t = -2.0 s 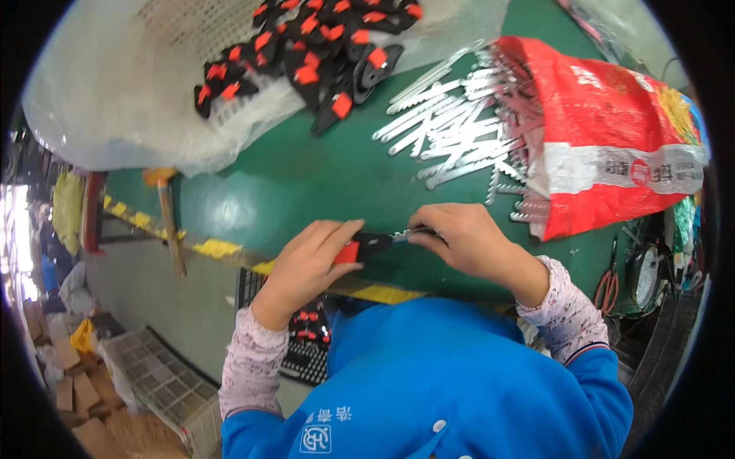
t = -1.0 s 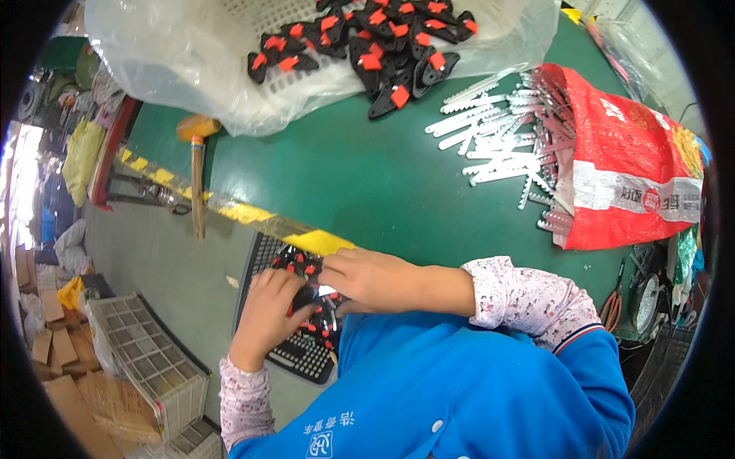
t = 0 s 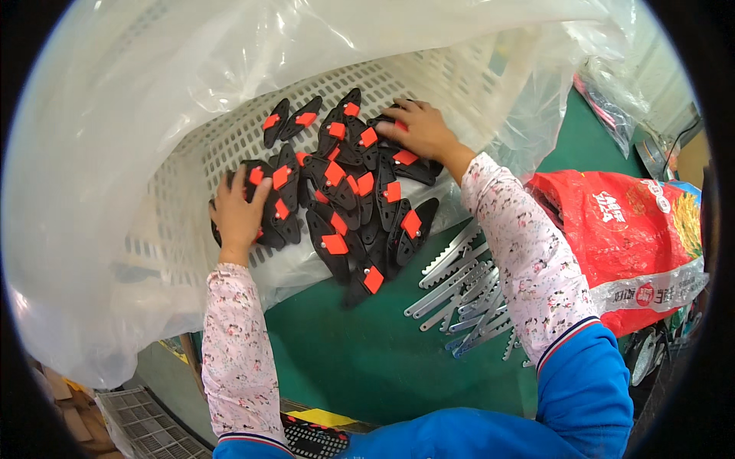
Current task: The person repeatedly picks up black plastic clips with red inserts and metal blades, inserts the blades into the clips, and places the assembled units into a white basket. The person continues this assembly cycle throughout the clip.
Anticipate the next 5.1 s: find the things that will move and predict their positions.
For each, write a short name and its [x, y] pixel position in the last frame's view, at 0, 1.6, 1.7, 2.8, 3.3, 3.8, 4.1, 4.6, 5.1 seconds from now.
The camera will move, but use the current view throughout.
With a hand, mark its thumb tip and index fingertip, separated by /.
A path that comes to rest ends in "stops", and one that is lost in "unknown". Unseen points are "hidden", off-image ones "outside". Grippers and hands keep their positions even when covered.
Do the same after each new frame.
pile of black and red clips: [339, 189] [368, 290] [369, 293] [387, 306] stops
bunch of notched metal blades: [471, 293] [471, 293] [471, 293] [497, 271] [493, 314] [500, 333] stops
black clip with red insert: hidden hidden hidden [392, 363] [392, 363] [396, 367] [422, 421] [398, 429] [401, 426]
left hand: [266, 184]/[240, 170] [319, 259]/[306, 233] [312, 266]/[296, 237] [328, 373]/[290, 349] [324, 370]/[296, 351] [396, 378]/[377, 358] [429, 430]/[415, 408] [411, 424]/[395, 406] [399, 424]/[399, 403]
right hand: [375, 130]/[381, 108] [364, 251]/[353, 218] [372, 255]/[360, 222] [495, 249]/[484, 217] [497, 315]/[492, 311] [459, 367]/[454, 359] [429, 421]/[426, 415] [485, 342]/[482, 337] [459, 378]/[456, 377]

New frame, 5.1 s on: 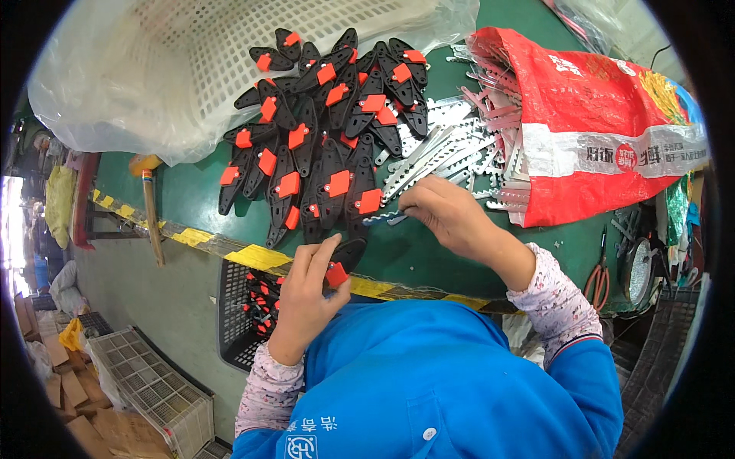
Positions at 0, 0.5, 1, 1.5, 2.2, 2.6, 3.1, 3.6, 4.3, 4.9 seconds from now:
black clip with red insert: [339, 269] [355, 272] [355, 285] [362, 290] stops
notched metal blade: [386, 217] [392, 250] [390, 272] [401, 270] [417, 267] stops
black clip with red insert: [364, 200] [364, 200] [364, 200] [357, 211] [327, 264] [346, 264] [350, 268] stops
notched metal blade: hidden [424, 200] [424, 200] [424, 200] [392, 229] [389, 242] [389, 249] [391, 248] stops
black clip with red insert: [335, 184] [335, 184] [335, 184] [335, 184] [335, 184] [335, 184] [327, 192] [332, 256] [310, 256] [313, 257]
left hand: [343, 280]/[337, 236] [352, 289]/[349, 243] [358, 299]/[353, 261] [361, 279]/[335, 245] [336, 273]/[320, 233] [346, 277]/[335, 236] [358, 276]/[348, 243] [349, 268]/[319, 217] [331, 273]/[307, 229] [330, 273]/[309, 229]
right hand: [408, 216]/[403, 208] [405, 250]/[405, 239] [386, 286]/[380, 262] [367, 261]/[343, 244] [409, 223]/[405, 216] [395, 248]/[397, 238] [356, 226]/[338, 200] [356, 261]/[333, 222] [386, 222]/[369, 211] [394, 226]/[379, 212]

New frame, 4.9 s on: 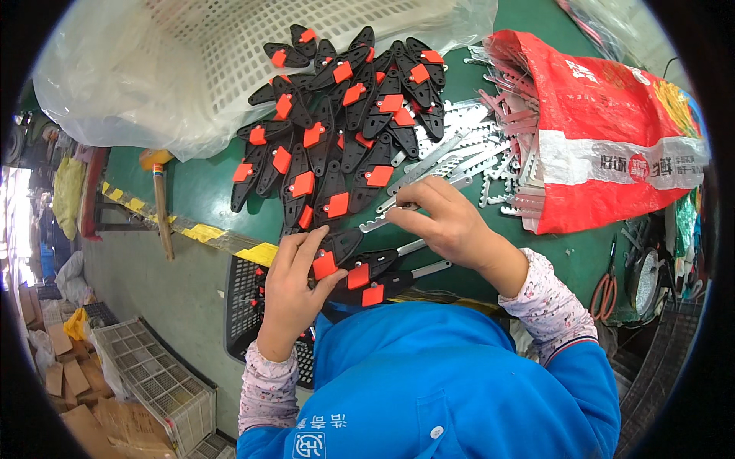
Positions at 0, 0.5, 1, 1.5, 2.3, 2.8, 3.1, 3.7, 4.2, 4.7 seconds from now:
black clip with red insert: [374, 293] [374, 293] [415, 288] hidden hidden hidden hidden hidden hidden hidden
black clip with red insert: [361, 273] [361, 273] [417, 271] hidden hidden hidden hidden hidden hidden hidden
black clip with red insert: [328, 259] [349, 260] [420, 255] hidden hidden hidden hidden hidden hidden hidden
notched metal blade: [381, 223] [395, 233] hidden hidden hidden hidden hidden hidden hidden hidden
black clip with red insert: [334, 203] [334, 203] [334, 203] [334, 203] [348, 257] [329, 265] [318, 269] [320, 272] [355, 273] [359, 275]
notched metal blade: hidden hidden hidden hidden [383, 219] [378, 214] [367, 234] [369, 240] [396, 260] [396, 254]
left hand: [343, 274]/[323, 229] [354, 275]/[342, 231] [409, 291]/[405, 247] [314, 277]/[297, 254] [335, 276]/[345, 240] [339, 278]/[322, 243] [328, 277]/[309, 244] [334, 280]/[316, 245] [359, 291]/[356, 249] [377, 281]/[362, 248]
right hand: [409, 229]/[395, 214] [399, 241]/[397, 220] [420, 268]/[416, 242] [399, 204]/[394, 199] [398, 219]/[392, 202] [399, 213]/[397, 207] [385, 225]/[384, 218] [397, 237]/[393, 228] [394, 272]/[397, 254] [371, 241]/[388, 235]

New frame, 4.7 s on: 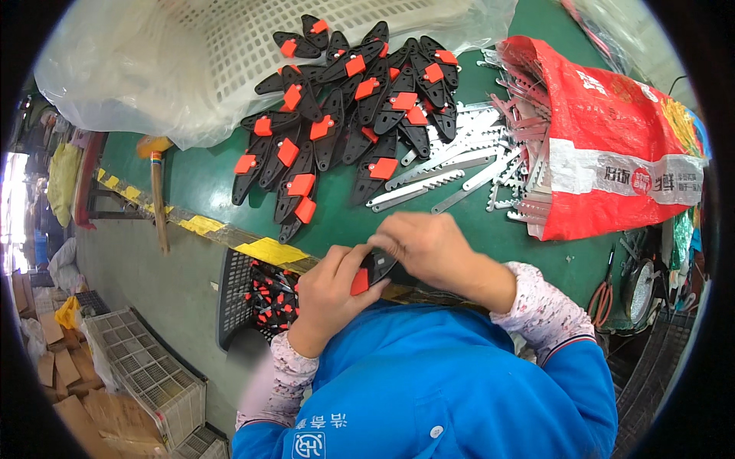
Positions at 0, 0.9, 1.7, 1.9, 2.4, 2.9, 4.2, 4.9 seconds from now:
black clip with red insert: [299, 185] [309, 199] [325, 246] [335, 253] [375, 264] [368, 259] hidden hidden
notched metal blade: hidden [371, 219] [393, 232] [395, 234] [419, 256] [409, 241] hidden hidden
black clip with red insert: [300, 212] [300, 212] [300, 212] [300, 212] [300, 212] [300, 212] [377, 254] hidden
notched metal blade: [417, 190] [417, 190] [417, 190] [417, 190] [417, 190] [399, 200] [438, 215] hidden
black clip with red insert: [379, 168] [379, 168] [379, 168] [379, 168] [379, 168] [379, 168] [379, 168] [362, 163]
left hand: [380, 281]/[367, 247] [294, 223]/[293, 187] [324, 263]/[325, 219] [337, 268]/[333, 223] [373, 284]/[371, 237] [360, 262]/[346, 236] [390, 274]/[376, 220] [307, 280]/[287, 236]
right hand: [377, 240]/[395, 234] [394, 225]/[381, 206] [415, 243]/[404, 221] [428, 240]/[413, 221] [414, 269]/[424, 247] [410, 202]/[408, 190] [425, 211]/[411, 215] [363, 207]/[354, 198]

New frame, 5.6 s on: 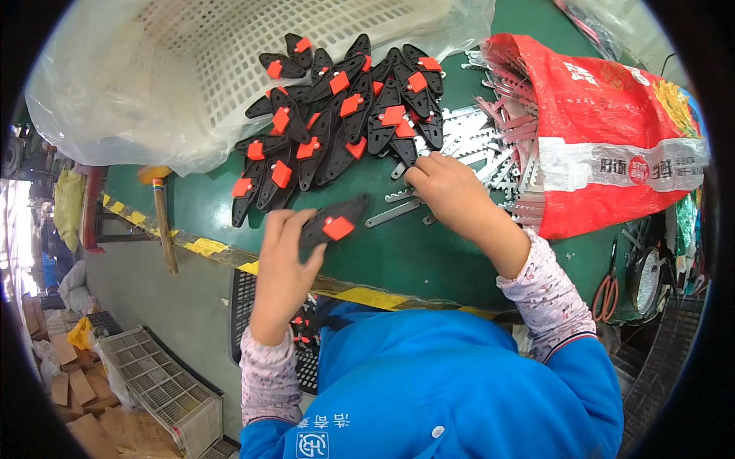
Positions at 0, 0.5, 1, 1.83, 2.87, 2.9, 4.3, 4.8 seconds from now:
black clip with red insert: [334, 226] [326, 254] [324, 259] [361, 280] [341, 288] stops
notched metal blade: [402, 195] [401, 195] [374, 227] [420, 263] [397, 264] stops
black clip with red insert: [278, 174] [278, 174] [278, 174] [278, 174] [278, 174] [278, 174] [324, 240] [336, 253]
notched metal blade: hidden hidden hidden [478, 169] [353, 246] [351, 248] [416, 205] [409, 219]
left hand: [319, 248]/[311, 213] [347, 265]/[334, 222] [333, 270]/[318, 233] [367, 295]/[361, 258] [341, 273]/[321, 246] [319, 257]/[300, 234] [321, 252]/[321, 216] [338, 265]/[329, 222]
right hand: [421, 191]/[414, 181] [424, 191]/[411, 180] [392, 232]/[383, 221] [450, 236]/[439, 217] [374, 231]/[362, 224] [373, 231]/[362, 224] [436, 192]/[425, 193] [413, 216]/[402, 214]

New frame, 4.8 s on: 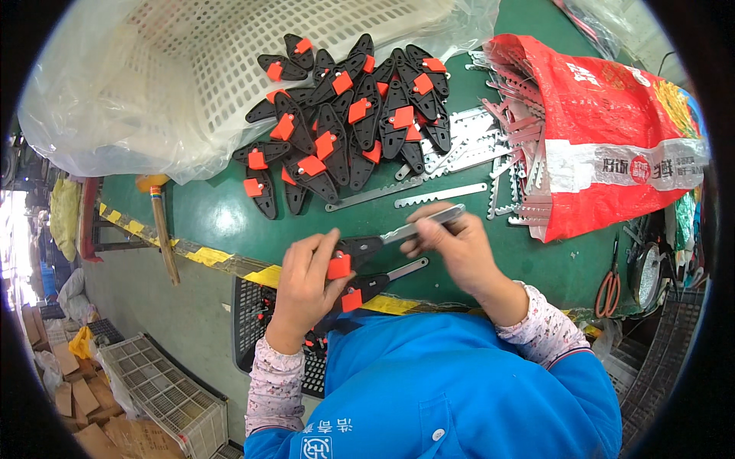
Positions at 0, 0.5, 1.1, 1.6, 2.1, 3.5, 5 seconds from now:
black clip with red insert: [345, 260] [326, 262] [320, 271] [320, 271] hidden hidden hidden
notched metal blade: [420, 225] [382, 228] [370, 244] stops
black clip with red insert: [312, 172] [312, 172] [309, 175] [312, 217] [335, 244] [314, 265] [339, 272]
notched metal blade: [374, 194] [374, 194] [371, 211] [418, 182] [403, 203] [369, 251] [367, 267]
black clip with red insert: hidden hidden hidden hidden [376, 163] [376, 164] [347, 244]
notched metal blade: [441, 195] [441, 195] [441, 195] [441, 195] [441, 195] [441, 195] [393, 220]
left hand: [346, 272]/[336, 229] [339, 279]/[325, 238] [326, 187]/[292, 159] [313, 236]/[296, 194] [346, 256]/[333, 210] [322, 280]/[324, 242] [345, 265]/[339, 218]
right hand: [422, 221]/[409, 219] [375, 226]/[377, 211] [396, 205]/[385, 194] [437, 170]/[409, 172] [396, 196]/[372, 204] [363, 174]/[370, 134] [396, 234]/[397, 219]

